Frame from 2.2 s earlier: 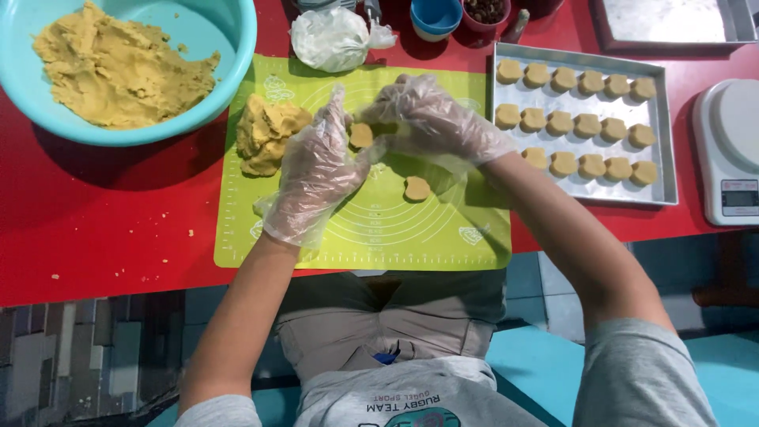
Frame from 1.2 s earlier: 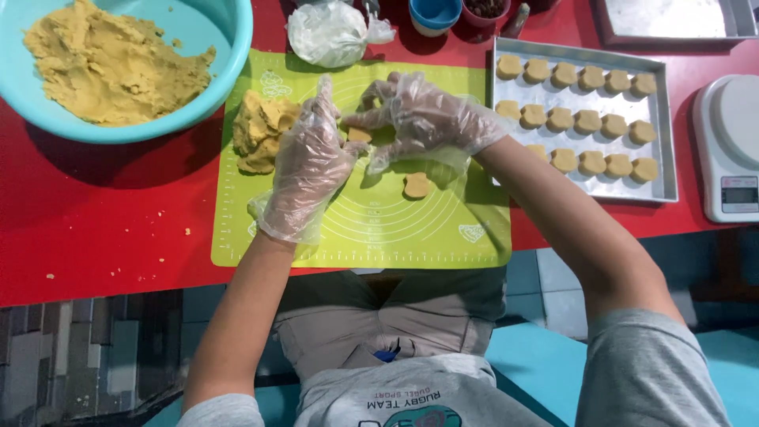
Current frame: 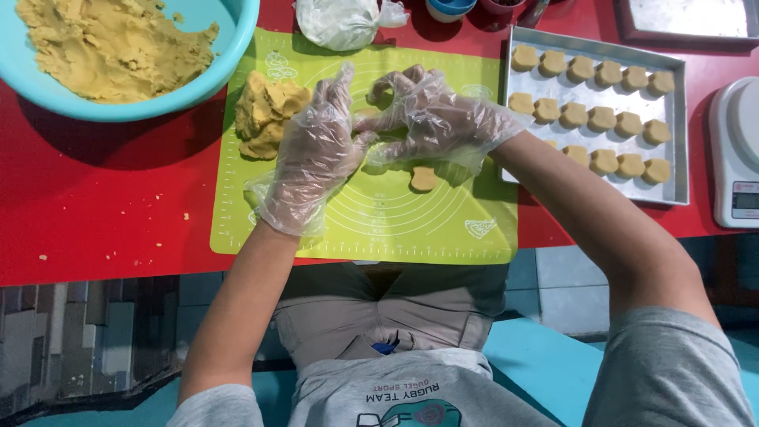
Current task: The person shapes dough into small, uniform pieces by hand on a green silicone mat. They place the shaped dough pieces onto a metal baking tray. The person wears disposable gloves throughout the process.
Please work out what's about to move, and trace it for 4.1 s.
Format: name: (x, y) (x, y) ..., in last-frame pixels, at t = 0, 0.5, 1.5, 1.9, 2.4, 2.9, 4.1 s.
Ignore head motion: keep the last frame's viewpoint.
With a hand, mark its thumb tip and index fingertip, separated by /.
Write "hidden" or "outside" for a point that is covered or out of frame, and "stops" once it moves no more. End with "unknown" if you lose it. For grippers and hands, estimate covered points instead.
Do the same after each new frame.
left hand: (369, 125)/(344, 66) (377, 124)/(350, 67) (377, 136)/(351, 71) (353, 125)/(348, 86) (260, 130)/(247, 77) (267, 129)/(252, 81) (269, 128)/(253, 82)
right hand: (388, 154)/(358, 128) (391, 132)/(381, 109) (398, 134)/(405, 121) (385, 146)/(390, 124) (280, 92)/(296, 94) (305, 81)/(301, 66) (365, 115)/(369, 91)

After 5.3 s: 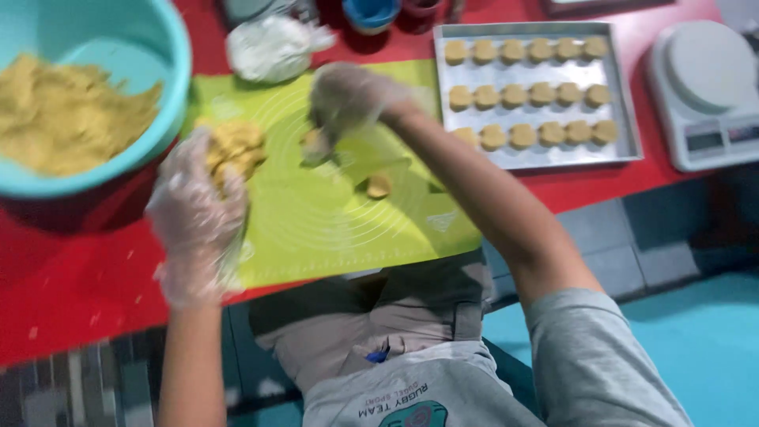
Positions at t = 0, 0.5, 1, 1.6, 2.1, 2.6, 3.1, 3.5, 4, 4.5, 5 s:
metal baking tray with rows of cookies: (534, 97) (534, 97) (534, 97) (515, 107) (518, 103) (511, 103) (518, 96) (594, 24) outside outside outside
mostly empty metal baking tray: (605, 2) (605, 2) (605, 2) (605, 2) outside outside outside outside outside outside outside
left hand: (227, 170)/(206, 131) (233, 144)/(212, 93) unknown
right hand: (323, 151)/(315, 129) (660, 62)/(650, 52) (623, 41)/(629, 33) (619, 73)/(616, 68) (614, 18)/(633, 25) outside outside outside outside outside outside

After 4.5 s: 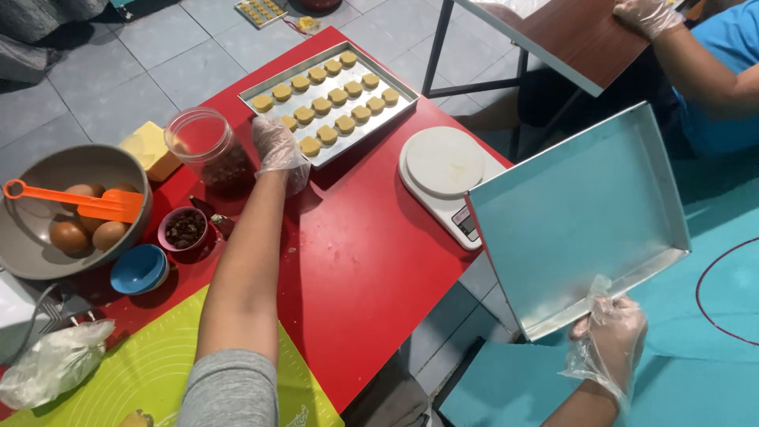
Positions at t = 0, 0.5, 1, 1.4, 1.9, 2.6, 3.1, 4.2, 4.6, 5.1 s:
metal baking tray with rows of cookies: (328, 102) (327, 99) (193, 206) stops
mostly empty metal baking tray: (579, 221) (570, 222) (501, 225) (402, 237) (316, 269) (283, 304) stops
shaped cookie dough piece: outside outside outside outside outside outside (227, 376) (193, 334) stops
shaped cookie dough piece: (138, 420) (138, 420) (138, 420) (138, 420) (138, 420) (138, 420) (138, 420) (138, 420) outside outside
left hand: (274, 118)/(273, 126) (261, 122)/(266, 126) (287, 112)/(269, 103) (251, 251)/(245, 251) outside outside outside outside outside outside
right hand: (599, 291)/(587, 322) (593, 277)/(586, 326) (538, 295)/(542, 310) (451, 308)/(460, 319) (366, 323)/(379, 340) outside/(235, 417) (255, 394)/(256, 358) (183, 375)/(173, 337) outside/(148, 423) (184, 426)/(182, 405)

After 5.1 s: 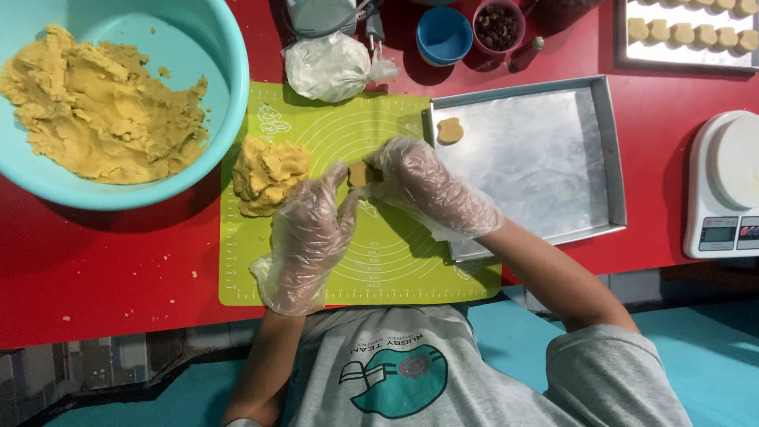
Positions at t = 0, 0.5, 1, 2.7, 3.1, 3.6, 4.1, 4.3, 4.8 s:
shaped cookie dough piece: (361, 174) (361, 176) (360, 176) (398, 175) (380, 144) (394, 158) stops
small metal cookie cutter: (361, 177) (361, 180) (360, 179) (398, 176) (380, 146) (393, 162) (390, 167) stops
left hand: (357, 192)/(344, 172) (362, 199)/(352, 180) (295, 207)/(286, 202) (369, 195)/(362, 159) (363, 136)/(399, 125) (361, 148)/(397, 139) (367, 158)/(392, 146) (369, 156)/(406, 156) (364, 148)/(403, 157)
right hand: (369, 193)/(373, 175) (376, 189)/(387, 200) (381, 216)/(384, 214) (400, 202)/(390, 129) (447, 198)/(451, 165) (471, 169)/(408, 151) (461, 159)/(406, 150) (463, 156)/(410, 146) (465, 153)/(414, 141)

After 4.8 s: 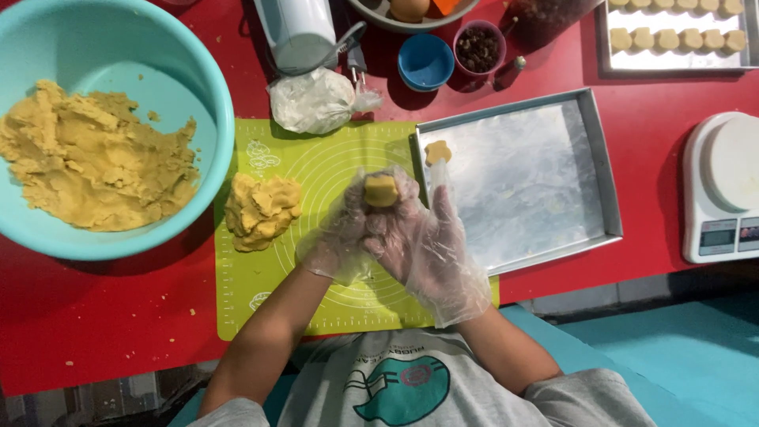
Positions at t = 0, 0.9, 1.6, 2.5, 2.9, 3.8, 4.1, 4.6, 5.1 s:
shaped cookie dough piece: (381, 190) (379, 191) (387, 203) (473, 144) (468, 144) stops
small metal cookie cutter: (379, 197) hidden (379, 187) (359, 173) (362, 174) (379, 177) (379, 213) (361, 225) (343, 237)
left hand: (352, 176)/(392, 181) (364, 177)/(389, 198) (361, 198)/(396, 191) (331, 162)/(375, 160) (337, 165)/(375, 156) (365, 157)/(396, 151) (367, 206)/(380, 188) (269, 236)/(251, 213) (278, 227)/(252, 194)
right hand: (446, 185)/(393, 179) (414, 196)/(381, 192) (384, 218)/(391, 201) (464, 168)/(460, 133) (462, 170)/(461, 135) (468, 185)/(458, 134) (415, 237)/(421, 163) (336, 271)/(345, 221) (279, 218)/(279, 194)

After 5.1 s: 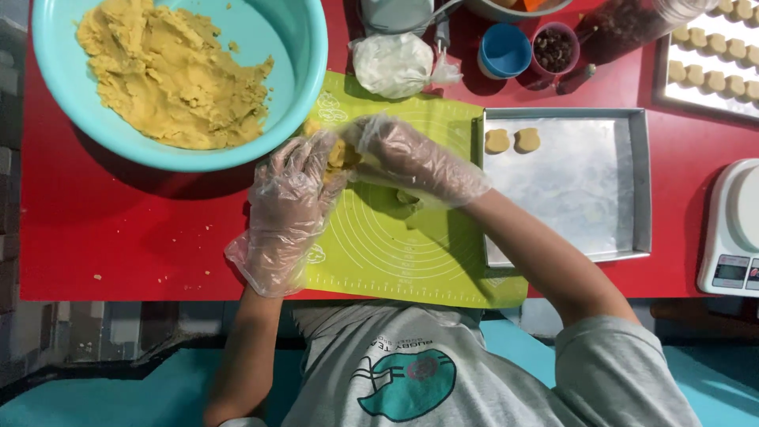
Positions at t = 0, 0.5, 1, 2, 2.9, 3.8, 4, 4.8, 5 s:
small lump of yellow dough: (344, 154) (386, 157) (398, 192) (400, 195) (407, 196) hidden hidden hidden hidden
left hand: (341, 176)/(326, 138) (343, 172)/(327, 134) (413, 204)/(395, 168) (422, 207)/(391, 188) (420, 210)/(399, 161) (392, 203)/(353, 150) (416, 212)/(347, 149) (405, 219)/(351, 146) (400, 218)/(350, 146)
right hand: (357, 163)/(354, 142) (373, 176)/(378, 164) (411, 214)/(396, 180) (420, 192)/(404, 186) (419, 200)/(408, 167) (359, 167)/(366, 128) (391, 131)/(389, 116) (364, 148)/(376, 112) (357, 140)/(363, 108)

